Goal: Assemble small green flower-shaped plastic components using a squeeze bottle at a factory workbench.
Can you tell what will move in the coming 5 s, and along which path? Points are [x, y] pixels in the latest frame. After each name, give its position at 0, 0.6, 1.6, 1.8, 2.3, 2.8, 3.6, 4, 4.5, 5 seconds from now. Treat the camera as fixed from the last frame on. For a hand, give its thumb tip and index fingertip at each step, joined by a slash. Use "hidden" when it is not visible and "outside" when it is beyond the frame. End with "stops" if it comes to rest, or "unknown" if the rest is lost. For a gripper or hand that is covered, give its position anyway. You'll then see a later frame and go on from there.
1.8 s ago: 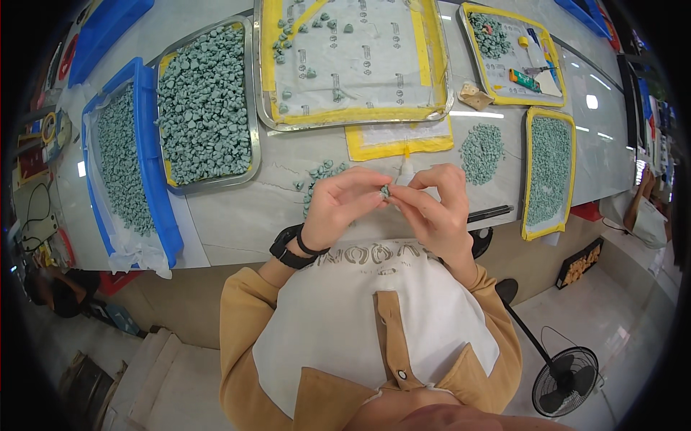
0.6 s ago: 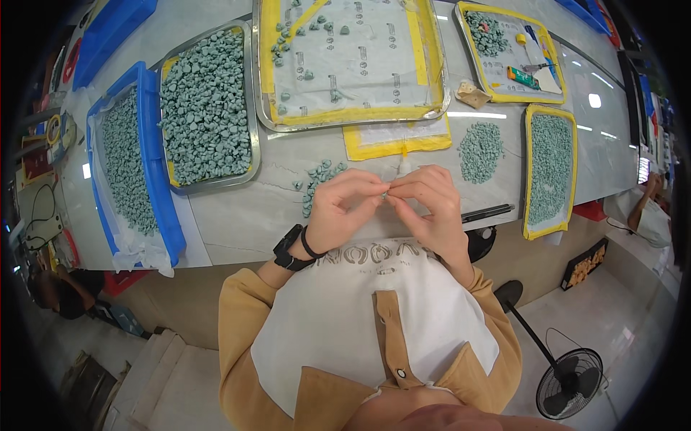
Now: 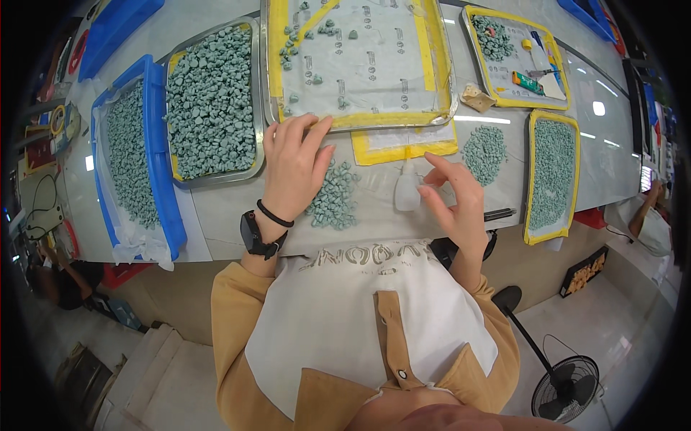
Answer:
white squeeze bottle with yellow nozzle: [407, 191] [409, 205] [453, 241] [451, 238] [445, 232] [457, 233] [446, 232] [403, 201] [408, 179] [408, 179]
left hand: [329, 150]/[328, 121] [343, 174]/[344, 165] [373, 194]/[382, 176] [374, 200]/[388, 178] [376, 201]/[389, 180] [374, 198]/[388, 179] [377, 197]/[389, 180] [365, 196]/[377, 176] [370, 196]/[383, 179] [370, 198]/[385, 180]
right hand: [423, 190]/[430, 154] [407, 224]/[405, 188] [433, 266]/[414, 213] [434, 260]/[410, 212] [424, 236]/[406, 207] [436, 238]/[424, 204] [422, 247]/[411, 207] [408, 196]/[399, 175] [516, 167]/[517, 162] [513, 165]/[517, 160]

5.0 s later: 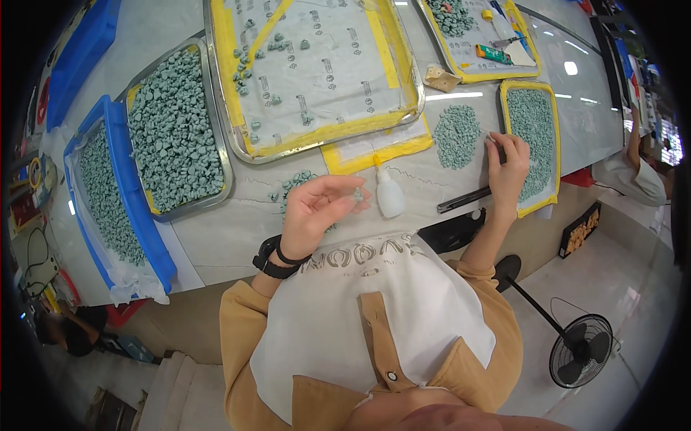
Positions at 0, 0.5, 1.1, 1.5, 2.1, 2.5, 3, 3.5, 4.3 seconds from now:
green plastic flower piece: [357, 195] [359, 197] [371, 211] [363, 199] [365, 202] [365, 199] [362, 200] [366, 196] [370, 203]
left hand: [345, 203]/[358, 181] [347, 203]/[360, 182] [358, 214]/[371, 190] [354, 207]/[361, 186] [359, 211]/[365, 192] [353, 207]/[355, 197] [352, 207]/[357, 197] [358, 208]/[364, 191] [361, 211]/[368, 194]
right hand: [491, 143]/[495, 136] [486, 140]/[488, 136] [383, 200]/[384, 192] [383, 210]/[386, 202] [375, 207]/[378, 201] [373, 204]/[375, 196] [376, 205]/[374, 198] [382, 202]/[378, 193] [383, 204]/[381, 197]

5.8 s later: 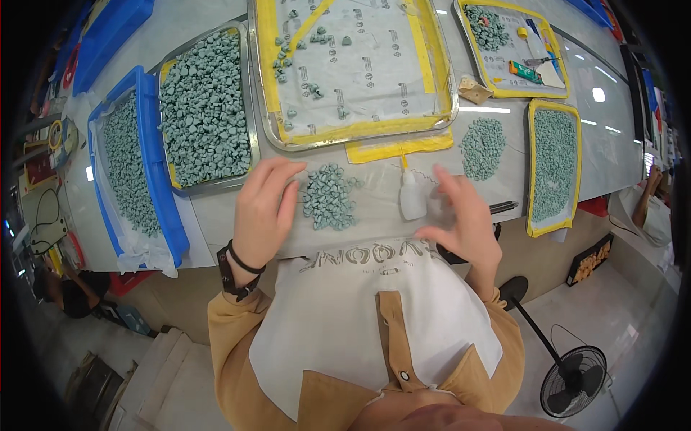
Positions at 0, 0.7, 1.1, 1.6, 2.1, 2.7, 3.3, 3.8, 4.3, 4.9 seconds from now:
white squeeze bottle with yellow nozzle: [412, 197] [453, 236] [452, 242] [442, 239] [439, 239] [440, 238] [441, 240] [401, 194] [396, 173] [396, 173]
green plastic flower piece: hidden [370, 195] [375, 194] [374, 190] [376, 195] [377, 196] [376, 195] [374, 191] [374, 196] [392, 226]
left hand: [294, 187]/[299, 169] [365, 202]/[372, 188] [370, 206]/[377, 185] [365, 198]/[372, 178] [370, 204]/[372, 184] [370, 208]/[373, 187] [371, 203]/[373, 183] [364, 199]/[371, 182] [364, 204]/[370, 187] [380, 234]/[397, 200]
right hand: [419, 227]/[433, 173] [429, 268]/[435, 207] [436, 262]/[414, 209] [420, 272]/[402, 205] [412, 245]/[400, 215] [414, 243]/[400, 215] [415, 254]/[406, 208] [427, 191]/[409, 163] [510, 148]/[513, 141] [409, 196]/[407, 189]

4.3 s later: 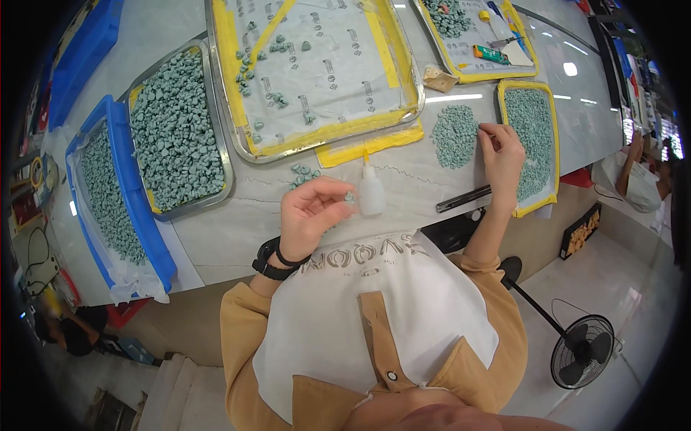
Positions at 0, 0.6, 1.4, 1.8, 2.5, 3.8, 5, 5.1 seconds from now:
white squeeze bottle with yellow nozzle: [370, 193] [370, 193] [370, 193] [370, 193] [370, 193] [370, 193] [430, 237] [429, 238]
green plastic flower piece: [350, 197] [371, 225] [368, 214] [356, 198] [348, 195] [309, 123] hidden hidden
tiny green plastic bud: hidden [373, 190] [373, 200] [360, 198] hidden hidden hidden hidden
left hand: [340, 206]/[345, 189] [360, 234]/[373, 198] [361, 224]/[368, 206] [350, 211]/[351, 191] [340, 205]/[340, 190] [300, 140]/[306, 125] [339, 214]/[344, 191] [342, 215]/[345, 191]
right hand: [483, 132]/[485, 126] [384, 192]/[381, 186] [376, 205]/[382, 201] [365, 202]/[369, 200] [362, 200]/[365, 192] [375, 193]/[377, 164] [413, 257]/[380, 213] [413, 255]/[378, 215]

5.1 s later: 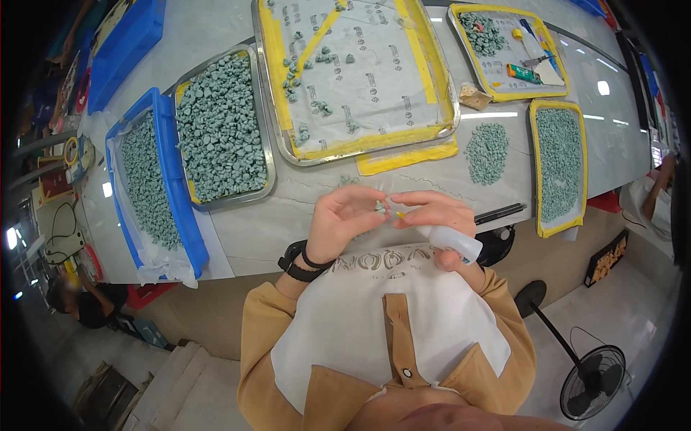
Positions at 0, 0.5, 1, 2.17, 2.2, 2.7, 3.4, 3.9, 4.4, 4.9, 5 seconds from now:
white squeeze bottle with yellow nozzle: [453, 242] [447, 237] [446, 236] [420, 193] stops
green plastic flower piece: [379, 207] [383, 206] [383, 205] [385, 217] [388, 217] [396, 228] [397, 224] [393, 220] [390, 209] stops
left hand: [376, 219]/[380, 196] [378, 218]/[381, 196] [377, 217]/[379, 196] [380, 225]/[387, 205] [382, 226]/[390, 204] [389, 238]/[400, 210] [393, 232]/[403, 206] [387, 229]/[393, 210] [383, 217]/[388, 199] stops
right hand: [437, 259]/[409, 220] [425, 237]/[406, 218] [426, 236]/[407, 216] [490, 169]/[494, 163] [477, 182]/[483, 176] [413, 219]/[409, 208] [419, 220]/[415, 211] [407, 229]/[404, 218] [413, 221]/[404, 207] [406, 219]/[405, 213] [407, 218]/[406, 213]

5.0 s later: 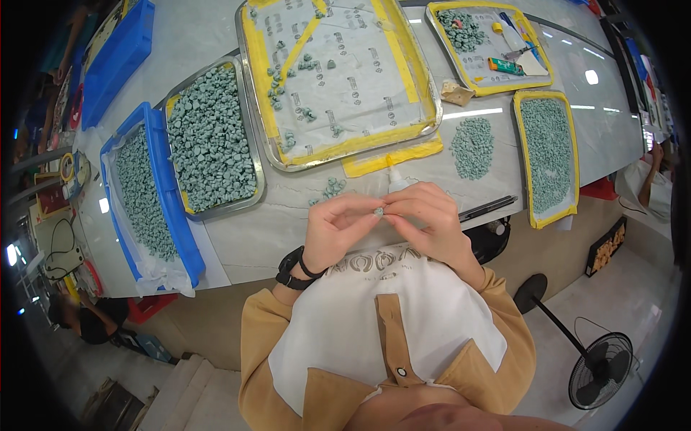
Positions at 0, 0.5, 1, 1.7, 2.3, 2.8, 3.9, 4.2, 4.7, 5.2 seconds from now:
white squeeze bottle with yellow nozzle: [396, 184] [396, 184] [396, 184] [439, 237] [439, 244] [435, 242] [432, 243] [427, 210] [405, 205] [405, 205]
green plastic flower piece: hidden hidden hidden [359, 221] [369, 204] [371, 205] [373, 208] [368, 206] [370, 208] [371, 212]
left hand: [372, 219]/[378, 203] [368, 218]/[378, 203] [324, 188]/[334, 170] [350, 227]/[358, 213] [364, 216]/[374, 192] [366, 217]/[372, 193] stops
right hand: [394, 217]/[393, 211] [389, 218]/[388, 212] [410, 216]/[411, 165] [408, 253]/[420, 211] [423, 266]/[401, 216] [412, 243]/[396, 220] [404, 245]/[392, 224] [408, 200]/[410, 184] [509, 146]/[510, 138] [497, 149]/[499, 143]

